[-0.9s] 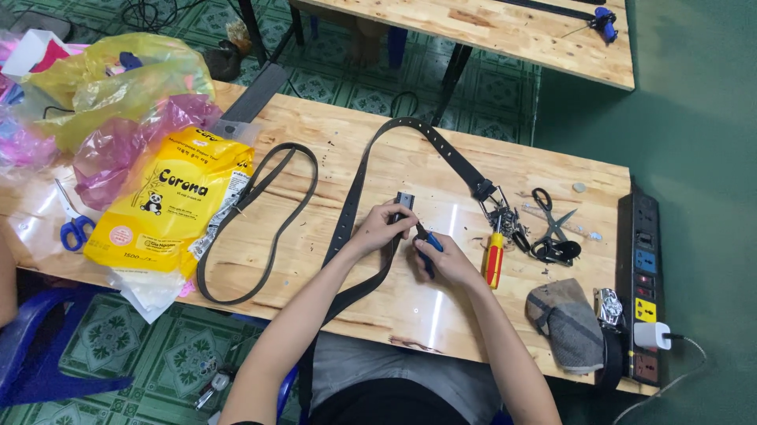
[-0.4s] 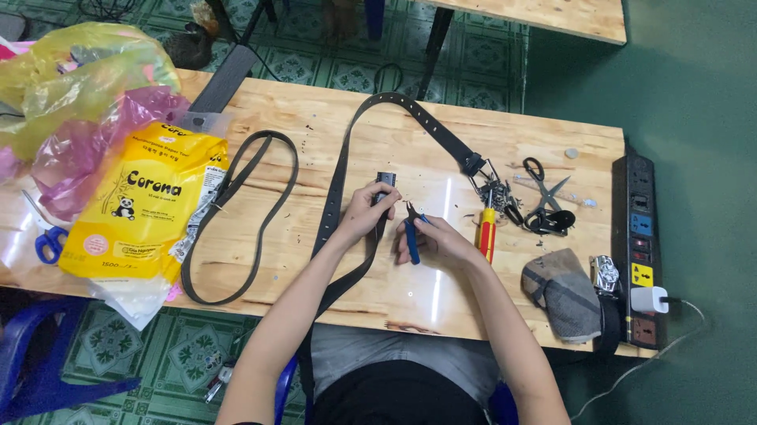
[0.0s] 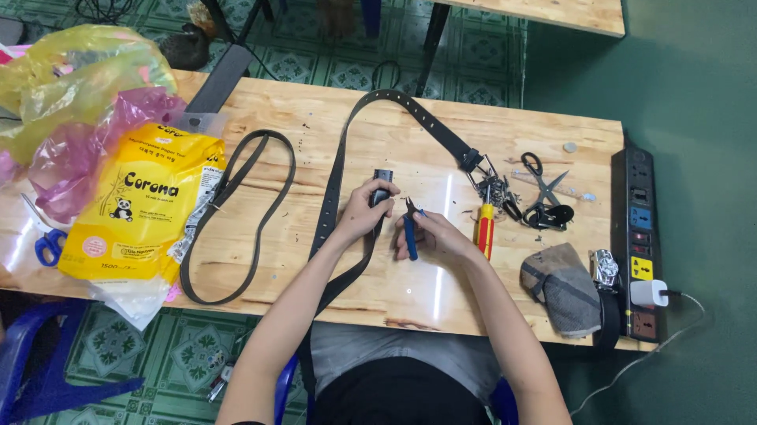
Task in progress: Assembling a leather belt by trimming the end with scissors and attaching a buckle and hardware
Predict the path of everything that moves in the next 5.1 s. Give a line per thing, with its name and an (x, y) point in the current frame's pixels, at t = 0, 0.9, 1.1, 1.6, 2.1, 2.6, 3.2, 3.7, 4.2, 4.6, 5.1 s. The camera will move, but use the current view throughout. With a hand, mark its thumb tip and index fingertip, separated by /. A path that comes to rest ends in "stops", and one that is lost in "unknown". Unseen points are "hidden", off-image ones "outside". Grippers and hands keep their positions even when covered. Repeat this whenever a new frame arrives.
black leather belt strap: (363, 263) (362, 263) (363, 262) (365, 259) (365, 258) (359, 261) (366, 258) (366, 255) (374, 248) (372, 254) (372, 257)
blue-handled cutting pliers: (410, 228) (432, 207) (428, 210) (427, 212) (424, 212) (421, 211) (420, 213) (419, 214) (425, 220) (410, 230) (403, 239)
left hand: (391, 201)/(396, 191) (398, 198)/(400, 187) (400, 196)/(400, 191) (395, 190)/(397, 194) (390, 183)/(390, 189) (380, 176)/(379, 187) (385, 178)/(383, 186) (384, 179)/(383, 186) (408, 209)/(387, 172) (407, 213)/(387, 178) (409, 216)/(393, 182)
right hand: (409, 215)/(396, 230) (422, 209)/(431, 179) (417, 212)/(426, 185) (415, 212)/(425, 187) (414, 214)/(422, 189) (412, 214)/(420, 189) (410, 217)/(417, 192) (410, 216)/(416, 192) (407, 220)/(411, 198) (398, 233)/(402, 215) (392, 242)/(395, 217)

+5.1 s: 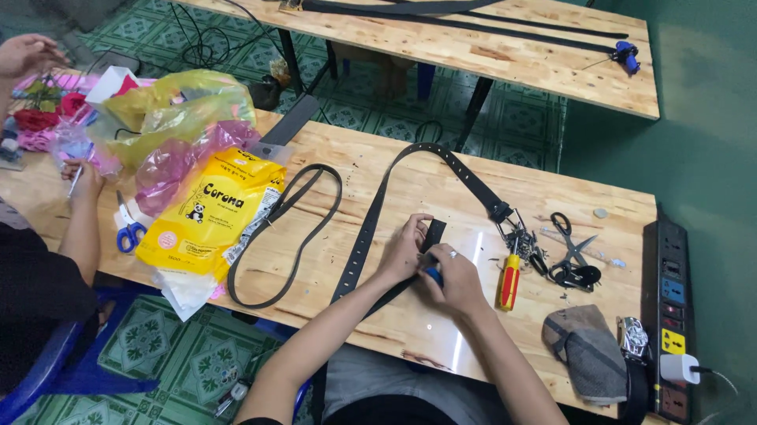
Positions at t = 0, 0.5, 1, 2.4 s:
blue-handled cutting pliers: (432, 272) (456, 253) (453, 249) (447, 252)
left hand: (440, 252)/(428, 220) (424, 225)/(421, 222) stops
right hand: (421, 273)/(427, 251) (447, 253)/(455, 230) (441, 248)/(452, 226) (437, 253)/(446, 232)

